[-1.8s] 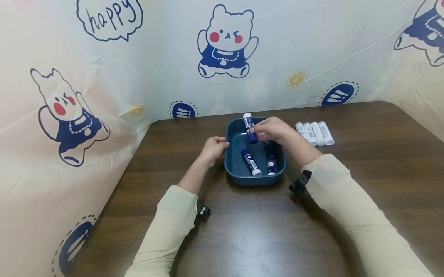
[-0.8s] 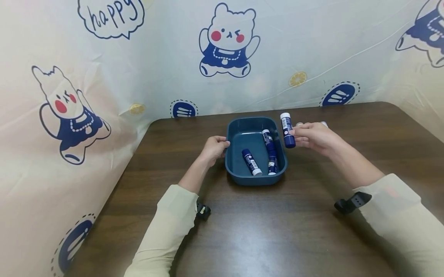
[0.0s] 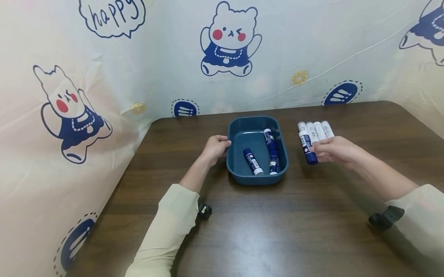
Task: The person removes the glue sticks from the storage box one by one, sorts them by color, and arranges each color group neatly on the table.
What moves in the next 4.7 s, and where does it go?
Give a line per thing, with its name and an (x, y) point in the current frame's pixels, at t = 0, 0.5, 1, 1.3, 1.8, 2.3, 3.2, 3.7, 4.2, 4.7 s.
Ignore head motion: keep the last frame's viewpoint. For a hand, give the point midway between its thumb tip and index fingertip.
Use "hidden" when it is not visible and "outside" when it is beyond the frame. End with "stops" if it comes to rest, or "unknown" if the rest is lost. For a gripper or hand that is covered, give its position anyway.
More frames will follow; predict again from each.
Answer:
blue glue stick: (308, 148) (310, 157) (313, 159) (312, 159) (312, 160) (314, 161) (314, 161) (311, 158) stops
right hand: (306, 148) (305, 160) (308, 161) (307, 161) (305, 163) (306, 163) (307, 163) (308, 151) (301, 140) (283, 136)

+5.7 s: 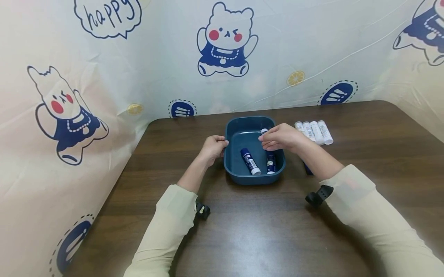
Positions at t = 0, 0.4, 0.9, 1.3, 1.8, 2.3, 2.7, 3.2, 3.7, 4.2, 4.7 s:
blue glue stick: (250, 162) (250, 162) (250, 162) (250, 162) (249, 161) (248, 161) (247, 157) (246, 149) (246, 141) (258, 136) (279, 134)
right hand: (254, 139) (250, 143) (244, 151) (244, 160) (244, 162) (243, 162) (242, 157) (241, 149) (242, 139) (254, 135) (276, 132)

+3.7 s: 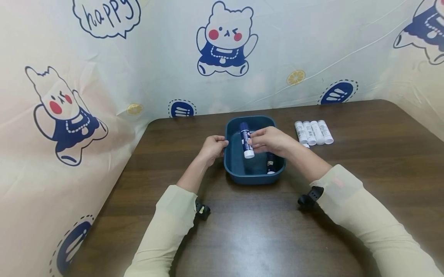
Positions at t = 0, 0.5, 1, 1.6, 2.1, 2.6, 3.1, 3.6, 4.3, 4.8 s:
blue glue stick: (246, 141) (258, 136) (279, 134) (306, 138) (320, 147) (323, 155) (321, 157) (320, 158) stops
right hand: (242, 139) (254, 134) (276, 132) (303, 138) (318, 145) (317, 156) (316, 157) stops

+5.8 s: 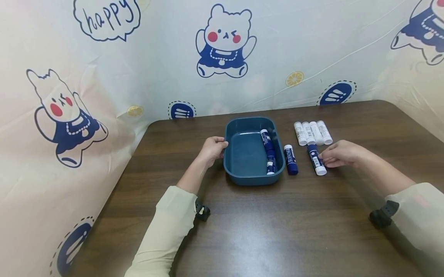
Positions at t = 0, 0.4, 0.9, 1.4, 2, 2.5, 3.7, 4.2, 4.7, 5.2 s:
right hand: (314, 158) (313, 150) (300, 140) (285, 133) (267, 127) (253, 129) (254, 135) stops

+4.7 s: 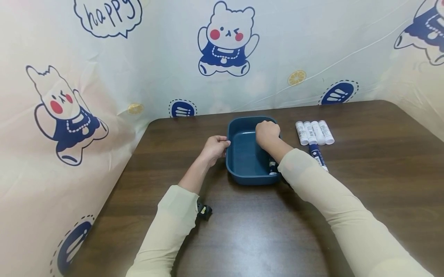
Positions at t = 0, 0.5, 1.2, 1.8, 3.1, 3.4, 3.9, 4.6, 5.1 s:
blue glue stick: hidden hidden (257, 136) (253, 140) (250, 118) (257, 115) (273, 112) (306, 118) (326, 128)
right hand: (255, 135) (255, 136) (254, 138) (249, 143) (245, 116) (251, 113) (267, 112) (301, 117) (322, 127)

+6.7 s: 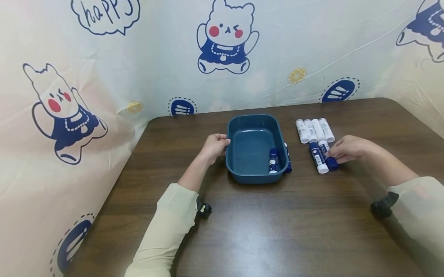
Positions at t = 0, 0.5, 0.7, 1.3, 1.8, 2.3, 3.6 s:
right hand: (321, 156) (321, 156) (322, 154) (319, 142) (291, 146) (282, 154) (289, 155)

